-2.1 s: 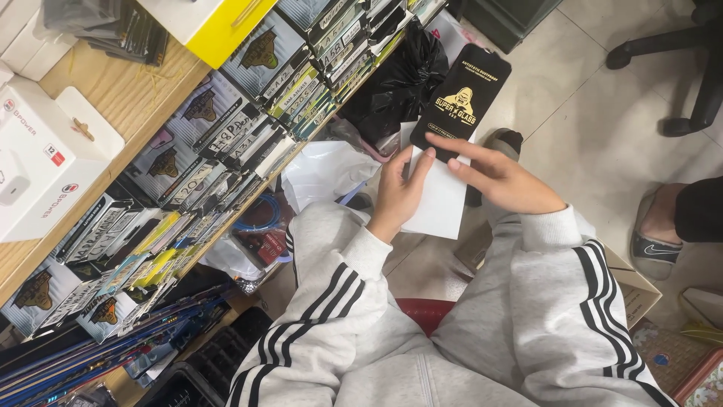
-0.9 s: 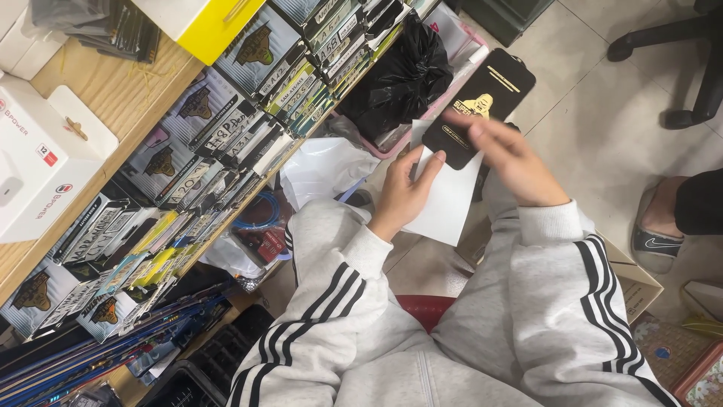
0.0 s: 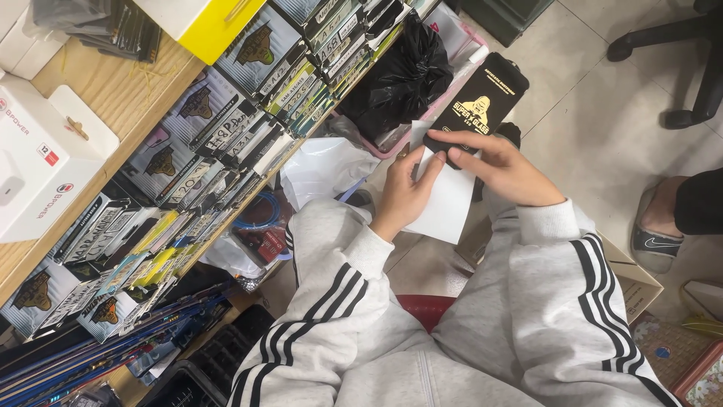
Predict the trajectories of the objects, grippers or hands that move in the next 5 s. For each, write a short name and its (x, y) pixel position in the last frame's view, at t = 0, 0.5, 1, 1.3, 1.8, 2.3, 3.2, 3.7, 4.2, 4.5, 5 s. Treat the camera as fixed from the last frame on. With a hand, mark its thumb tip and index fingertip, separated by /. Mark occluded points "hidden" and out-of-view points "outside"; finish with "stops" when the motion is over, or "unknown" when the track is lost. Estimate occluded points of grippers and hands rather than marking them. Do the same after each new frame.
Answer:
black screen protector with gold logo: (476, 109) (486, 119) (475, 104) (481, 106) (475, 105) (474, 101) (455, 89) (473, 107) (446, 91) (439, 84) (451, 90)
white paper sleeve: (442, 192) (449, 199) (440, 191) (445, 191) (442, 189) (441, 188) (430, 178) (440, 190) (427, 177) (423, 173) (431, 178)
left hand: (438, 161)/(442, 157) (450, 163)/(452, 157) (437, 160)/(441, 155) (445, 157)/(451, 153) (439, 154)/(444, 159) (437, 151)/(443, 160) (425, 136)/(428, 135) (444, 148)/(447, 155) (422, 131)/(427, 136) (417, 137)/(422, 136) (424, 133)/(431, 139)
right hand: (453, 145)/(434, 122) (500, 103)/(511, 60) (442, 169)/(419, 143) (470, 128)/(447, 115) (476, 126)/(480, 79) (466, 140)/(448, 112) (446, 164)/(424, 140) (502, 101)/(530, 58) (457, 141)/(445, 102) (441, 164)/(418, 146) (487, 115)/(471, 91)

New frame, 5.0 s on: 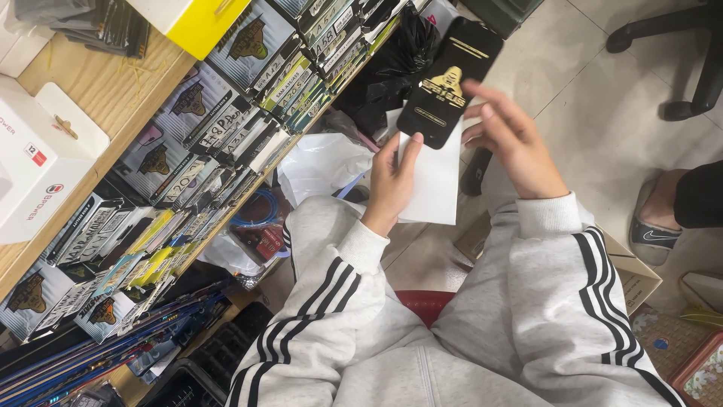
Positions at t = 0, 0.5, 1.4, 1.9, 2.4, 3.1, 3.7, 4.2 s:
black screen protector with gold logo: (450, 84) (470, 96) (484, 110) (477, 102) (481, 110) (484, 107) (480, 98) (477, 108)
white paper sleeve: (429, 173) (439, 183) (446, 191) stops
left hand: (422, 128)/(430, 134) (432, 143)/(440, 149) (444, 152)/(451, 158) (442, 147)/(446, 144) (446, 152)/(451, 156) (443, 150)/(450, 154) (433, 150)/(439, 156) (441, 151)/(449, 149)
right hand: (486, 109)/(470, 84) (470, 127)/(473, 72) (499, 99)/(517, 53) (447, 161)/(421, 136) (485, 112)/(508, 59) (489, 108)/(506, 55) (442, 176)/(417, 141) (495, 98)/(525, 50)

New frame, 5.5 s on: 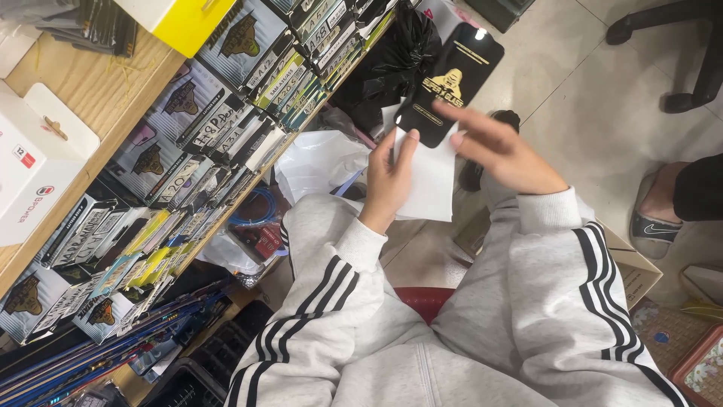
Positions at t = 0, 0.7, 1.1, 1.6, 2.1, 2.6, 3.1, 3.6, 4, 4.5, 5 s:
black screen protector with gold logo: (450, 86) (471, 87) (476, 94) (533, 58) (496, 75) (478, 105) (455, 117) hidden hidden hidden hidden
white paper sleeve: (424, 173) (437, 178) (440, 179) (444, 178) (442, 176) (447, 181) (439, 174) (494, 131) (608, 198) (550, 237) hidden
left hand: (417, 124)/(427, 134) (434, 142)/(440, 147) (430, 138)/(442, 153) (443, 146)/(426, 174) (434, 141)/(436, 166) (444, 150)/(444, 160) (431, 142)/(433, 154) (418, 136)/(438, 146) (420, 144)/(442, 156) (425, 146)/(443, 152) (426, 148)/(443, 155)
right hand: (452, 138)/(437, 102) (482, 102)/(478, 93) (488, 100)/(482, 90) (538, 76)/(547, 59) (508, 90)/(506, 77) (500, 108)/(513, 54) (474, 110)/(462, 110) (535, 104)/(545, 86) (638, 208)/(641, 207) (544, 237)/(551, 240) (543, 240)/(549, 237)

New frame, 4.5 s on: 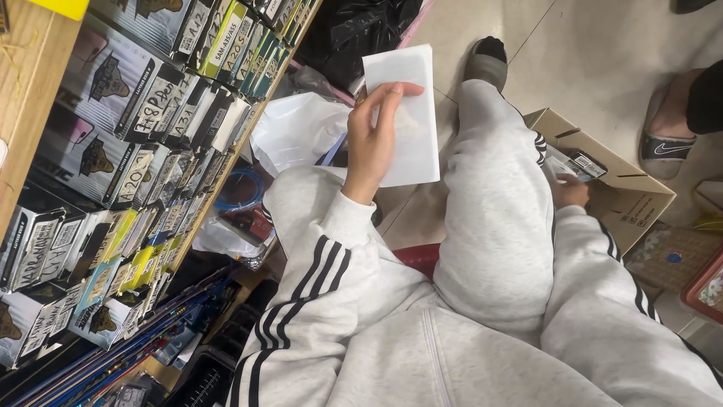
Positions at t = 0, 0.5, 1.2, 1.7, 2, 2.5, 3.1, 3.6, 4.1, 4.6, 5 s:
stack of white sleeves: (402, 116) (401, 122) (416, 173) (437, 247) (426, 245) (423, 245) (427, 236) (430, 239) (432, 246) (434, 244) (430, 253)
left hand: (397, 87)/(421, 91) (399, 89)/(422, 95) (408, 159)/(413, 133) (431, 227)/(431, 205) (429, 234)/(427, 212) (420, 232)/(404, 205) (440, 235)/(416, 203) (440, 245)/(424, 216) (440, 244)/(425, 219) (438, 244)/(430, 227) (440, 250)/(421, 220)
right hand: (547, 173)/(555, 175) (547, 176)/(553, 172) (643, 131)/(651, 123) (453, 200)/(461, 169) (434, 197)/(442, 179) (443, 201)/(447, 188) (459, 176)/(449, 182) (456, 179)/(449, 188) (452, 198)/(447, 198) (454, 194)/(447, 194) (454, 203)/(449, 204)

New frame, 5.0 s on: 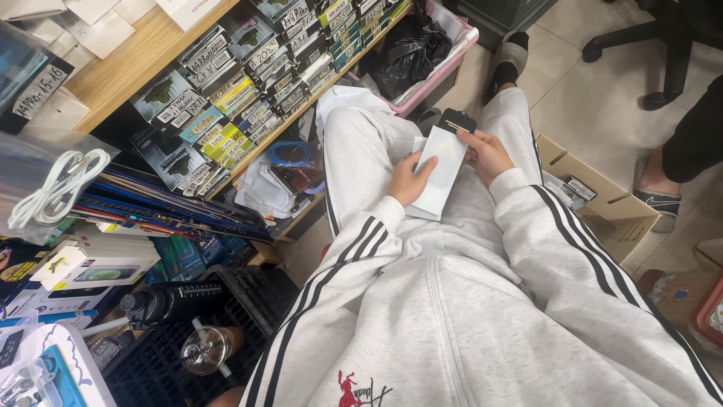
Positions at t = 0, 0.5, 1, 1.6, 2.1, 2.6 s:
black screen protector with gold logo: (455, 125) (499, 113) (459, 130) (444, 124) (452, 132) (452, 131)
left hand: (442, 157)/(431, 155) (439, 151)/(429, 151) (439, 151)/(435, 151) (423, 148)/(421, 146) (435, 148)/(429, 146) (430, 153)/(428, 151)
right hand: (455, 130)/(452, 137) (523, 106)/(510, 114) (477, 116)/(472, 121) (435, 164)/(422, 144) (462, 124)/(479, 96) (436, 158)/(424, 141)

